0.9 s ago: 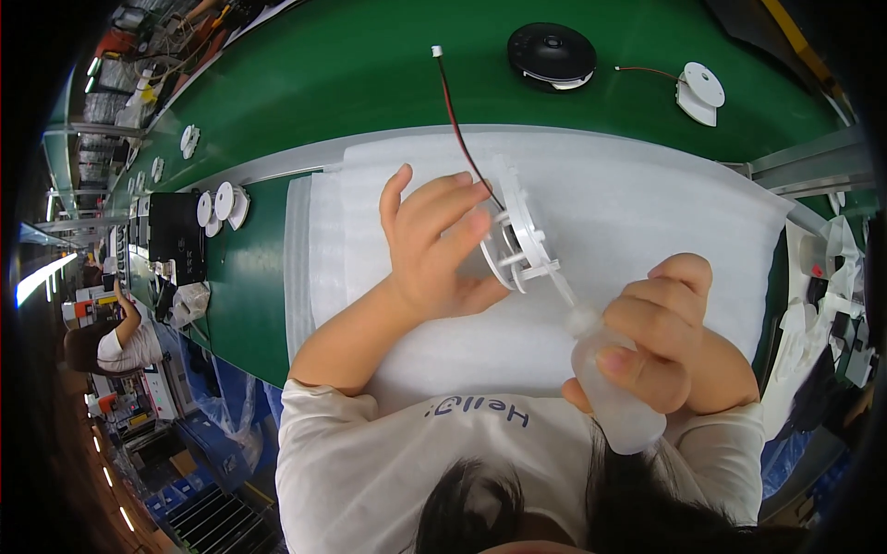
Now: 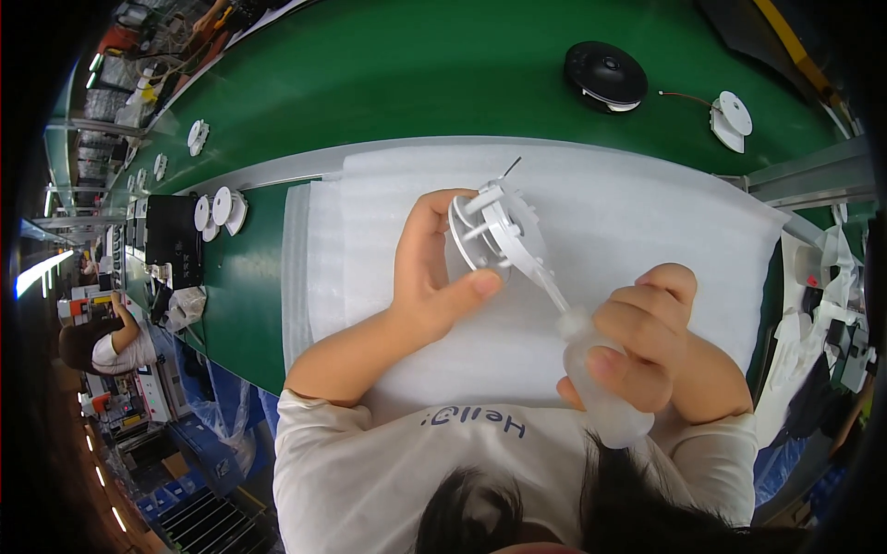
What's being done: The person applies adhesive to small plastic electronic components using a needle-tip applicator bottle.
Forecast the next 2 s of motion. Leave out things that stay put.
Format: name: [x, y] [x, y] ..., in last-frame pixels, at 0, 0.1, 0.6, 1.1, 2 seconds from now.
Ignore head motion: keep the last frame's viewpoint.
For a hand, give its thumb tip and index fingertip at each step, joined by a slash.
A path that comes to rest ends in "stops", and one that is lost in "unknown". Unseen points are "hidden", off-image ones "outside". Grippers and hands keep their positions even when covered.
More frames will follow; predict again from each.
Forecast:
translucent needle-tip glue bottle: [603, 377] [602, 375] [640, 362] [624, 198] [627, 194]
white round plastic component with wire: [498, 231] [494, 227] [458, 181] [419, 74] [465, 75]
white round plastic component: [229, 209] [229, 209] [229, 209] [229, 209] [271, 155]
left hand: [499, 279]/[476, 199] [495, 272]/[476, 196] [446, 222]/[433, 159] [446, 84]/[390, 68] [274, 152]/[254, 143]
right hand: [563, 373]/[595, 356] [562, 368]/[594, 352] [579, 383]/[607, 337] [649, 170]/[608, 187] [652, 169]/[607, 182]

